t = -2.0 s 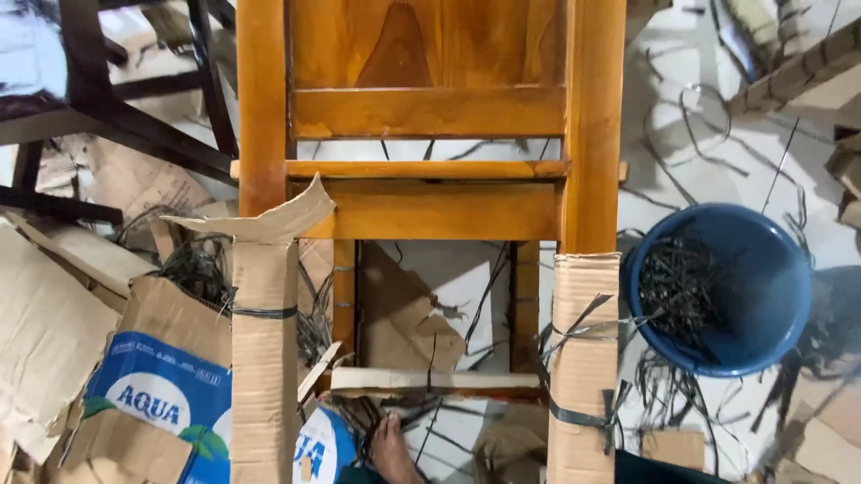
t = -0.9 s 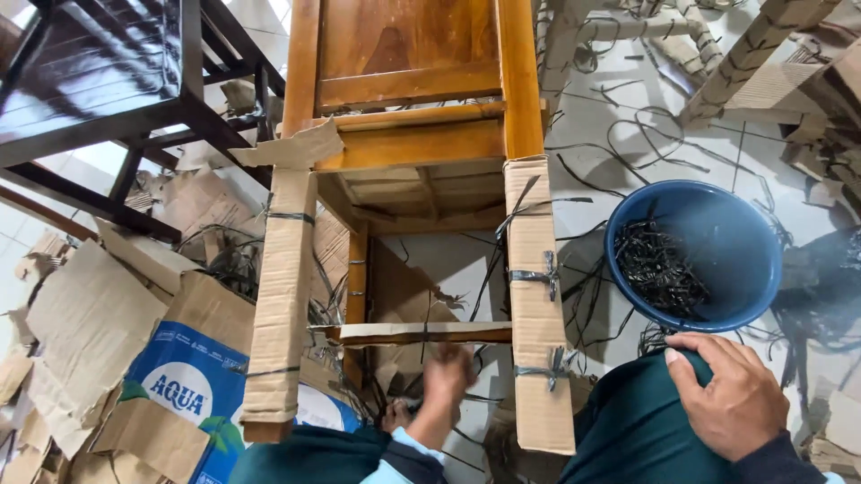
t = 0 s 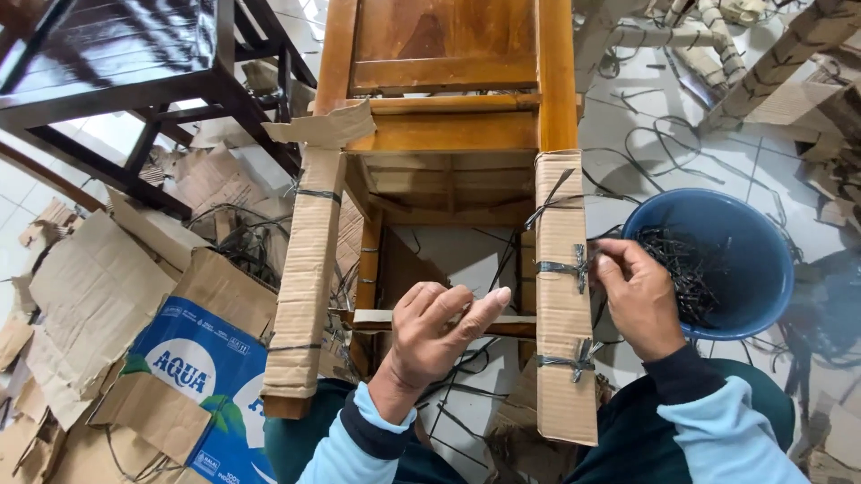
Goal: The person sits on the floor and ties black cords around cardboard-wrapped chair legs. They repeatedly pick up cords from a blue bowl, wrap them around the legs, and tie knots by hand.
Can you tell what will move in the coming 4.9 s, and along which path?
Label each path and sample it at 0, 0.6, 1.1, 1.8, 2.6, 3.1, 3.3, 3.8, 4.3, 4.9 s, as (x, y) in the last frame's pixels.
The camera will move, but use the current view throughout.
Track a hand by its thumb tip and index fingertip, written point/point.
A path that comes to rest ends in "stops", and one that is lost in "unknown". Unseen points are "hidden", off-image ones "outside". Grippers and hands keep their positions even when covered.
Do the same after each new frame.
blue plastic bowl: (706, 263) (706, 263) (694, 276) (633, 312) (659, 265) (657, 280) (686, 270) (680, 300) (658, 308) (640, 326)
left hand: (487, 299)/(505, 295) (490, 297)/(498, 283) (486, 343)/(489, 330) (468, 380)/(466, 353) (476, 386)/(475, 358) (471, 385)/(469, 355) (468, 377)/(463, 345) (441, 343)/(432, 309) (527, 478)/(522, 468) outside
right hand: (600, 256)/(590, 249) (664, 264)/(673, 256) (636, 324)/(640, 317) (645, 338)/(661, 337) (636, 364)/(650, 357) (640, 377)/(653, 364) (644, 353)/(665, 343) (654, 378)/(679, 379) (644, 378)/(671, 384) (679, 395)/(689, 384)

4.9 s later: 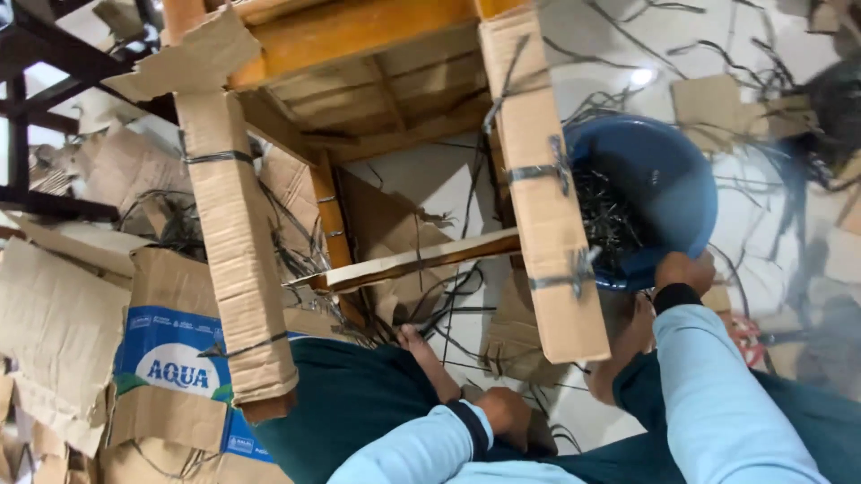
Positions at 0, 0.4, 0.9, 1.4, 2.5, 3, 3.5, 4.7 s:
blue plastic bowl: (635, 202) (637, 224) stops
black cord: hidden hidden hidden (690, 106) (339, 263) (259, 271) (239, 183) (238, 235)
left hand: (525, 451)/(515, 427) (530, 428)/(515, 421) (523, 400)/(508, 381) (529, 428)/(531, 383) (353, 284)/(342, 249) (230, 253)/(267, 251) (97, 229)/(160, 232) (205, 221)/(216, 212)
right hand: (683, 263)/(691, 248) (643, 238)/(649, 212) (599, 215)/(588, 210) (720, 101)/(706, 123) (359, 250)/(364, 268) (284, 282)/(279, 244) (346, 222)/(337, 230) (268, 230)/(280, 239)

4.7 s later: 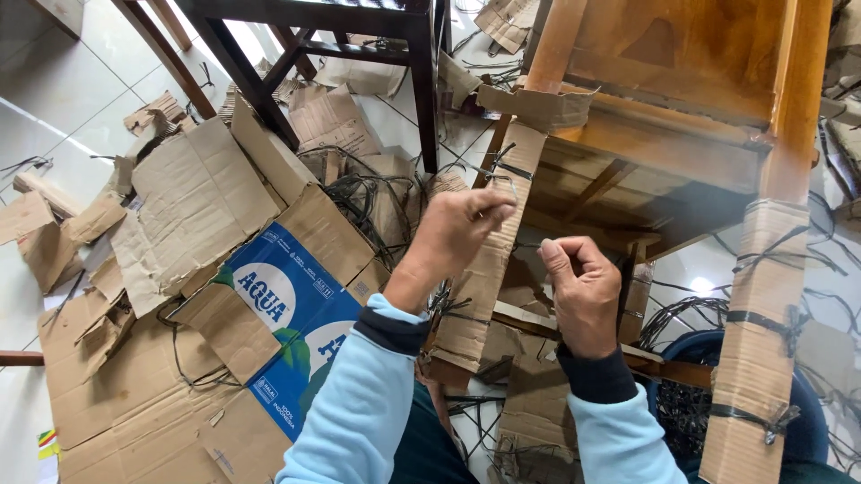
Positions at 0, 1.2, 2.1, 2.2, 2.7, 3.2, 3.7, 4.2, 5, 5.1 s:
black cord: (518, 229) (504, 208) (502, 227) (500, 223) (502, 229) (529, 229) (524, 205) (507, 200) (512, 211) (507, 217)
left hand: (510, 206)/(514, 205) (517, 201)/(515, 209) (501, 243)/(497, 232) (497, 232)/(493, 231) (467, 206)/(462, 228) (516, 211)/(519, 203) (521, 216)/(523, 213) (508, 204)/(506, 180) (501, 223)/(501, 184) (500, 223)/(502, 185)
right hand: (546, 238)/(541, 249) (506, 228)/(520, 205) (510, 217)/(507, 229) (513, 217)/(512, 226) (553, 240)/(548, 257) (586, 217)/(567, 225) (533, 202)/(522, 189) (502, 215)/(512, 200) (512, 207)/(522, 200) (511, 207)/(514, 202)

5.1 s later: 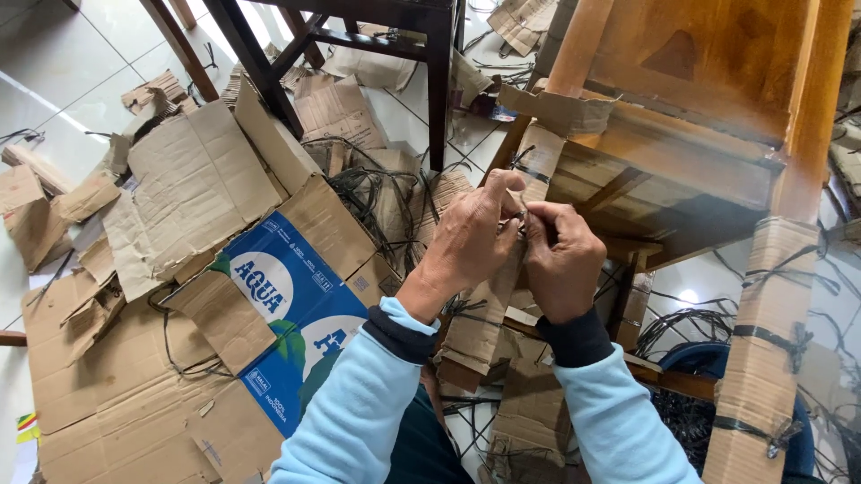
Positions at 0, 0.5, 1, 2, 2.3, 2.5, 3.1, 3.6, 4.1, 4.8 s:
black cord: (523, 219) (518, 217) (511, 225) (504, 226) stops
left hand: (514, 224)/(520, 186) (507, 218)/(512, 215) (484, 220)/(482, 224) (485, 205)/(487, 217) (488, 200)/(490, 214) (501, 190)/(507, 210) (496, 192)/(507, 201) (496, 193)/(503, 201) (463, 232)/(470, 244) (519, 260)/(515, 251)
right hand: (527, 208)/(531, 204) (525, 217)/(518, 223) (540, 221)/(538, 234) (483, 391)/(475, 378) (515, 395)/(507, 384) (527, 403)/(521, 391) (649, 427)/(649, 418) (759, 449)/(741, 438) (761, 427)/(750, 422) (630, 447)/(643, 442)

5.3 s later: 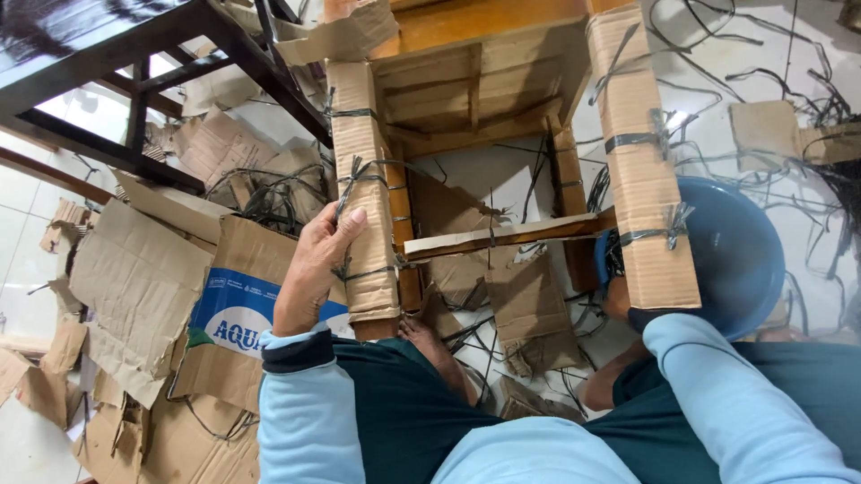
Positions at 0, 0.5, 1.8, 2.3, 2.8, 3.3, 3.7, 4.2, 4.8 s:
blue plastic bowl: (690, 259) (690, 311) (549, 325) stops
black cord: hidden hidden hidden hidden hidden hidden hidden (561, 307) (524, 307)
left hand: (361, 206)/(366, 200) (373, 190)/(371, 191) (385, 192)/(362, 181) (385, 190)/(363, 185) (366, 222)/(352, 198) (328, 233)/(316, 222) (313, 249)/(299, 238) (388, 337)/(411, 348) (513, 323)/(523, 329)
right hand: (598, 298)/(617, 295) (570, 326)/(590, 329) (549, 428)/(573, 432) (545, 452)/(553, 440) (522, 478)/(530, 466) (578, 345)/(575, 343) (567, 353)/(574, 357) (582, 303)/(582, 312) (531, 316)/(514, 277)

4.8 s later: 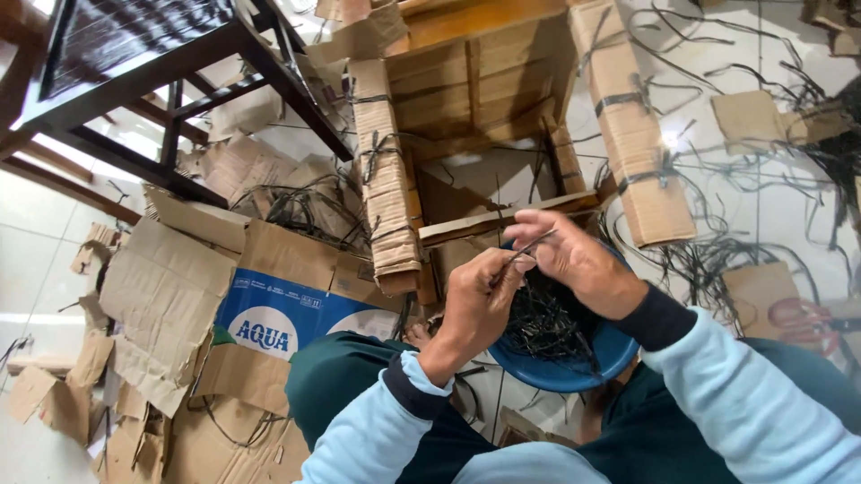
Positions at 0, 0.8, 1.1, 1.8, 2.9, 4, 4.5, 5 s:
black cord: (529, 246) (409, 209) (424, 225) (395, 234) (393, 223) (414, 192) stops
left hand: (520, 256)/(530, 264) (308, 183)/(330, 192) (354, 213)/(368, 221) (369, 215)/(379, 216) (360, 198)/(379, 212) (416, 203)/(420, 190) (414, 194)/(416, 188) (405, 184)/(406, 181)
right hand: (535, 251)/(518, 227) (503, 197)/(496, 214) (473, 204)/(470, 213) (411, 222)/(403, 229) (410, 208)/(406, 217) (417, 189)/(422, 196) (417, 189)/(407, 183) (422, 192)/(418, 194)

